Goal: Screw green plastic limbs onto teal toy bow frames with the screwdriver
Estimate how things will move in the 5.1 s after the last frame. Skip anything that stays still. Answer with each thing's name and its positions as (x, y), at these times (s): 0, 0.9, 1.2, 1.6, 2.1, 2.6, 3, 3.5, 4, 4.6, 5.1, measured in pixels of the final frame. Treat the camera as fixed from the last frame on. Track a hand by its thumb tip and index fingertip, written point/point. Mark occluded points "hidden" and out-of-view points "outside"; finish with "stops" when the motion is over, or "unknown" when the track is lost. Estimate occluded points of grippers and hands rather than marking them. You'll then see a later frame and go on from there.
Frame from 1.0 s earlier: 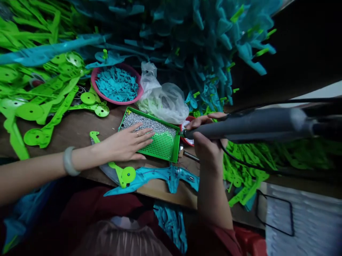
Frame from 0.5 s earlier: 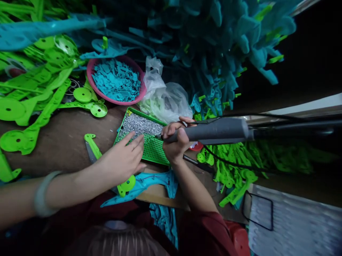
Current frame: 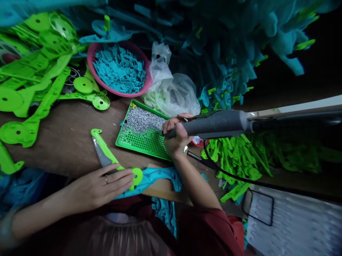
grey electric screwdriver: (211, 125) (188, 251) (258, 201) (216, 135) (202, 210) (213, 156) (217, 135) (191, 123) (225, 137) (245, 145) (233, 139)
teal bow frame with green limb: (160, 176) (176, 178) (157, 174) (162, 173) (136, 172) (158, 174) (164, 174) (157, 179) (154, 177) (153, 175) (146, 176)
left hand: (119, 191)/(133, 184) (130, 187)/(138, 174) (132, 191)/(139, 176) (133, 190)/(140, 177) (131, 194)/(139, 186) (130, 193)/(140, 182) (132, 193)/(142, 181) (135, 195)/(142, 186) (133, 196)/(139, 188) (147, 190)/(155, 176) (132, 180)/(145, 175)
right hand: (177, 124)/(181, 118) (129, 216)/(130, 208) (175, 172)/(167, 162) (172, 131)/(175, 125) (131, 206)/(138, 173) unknown

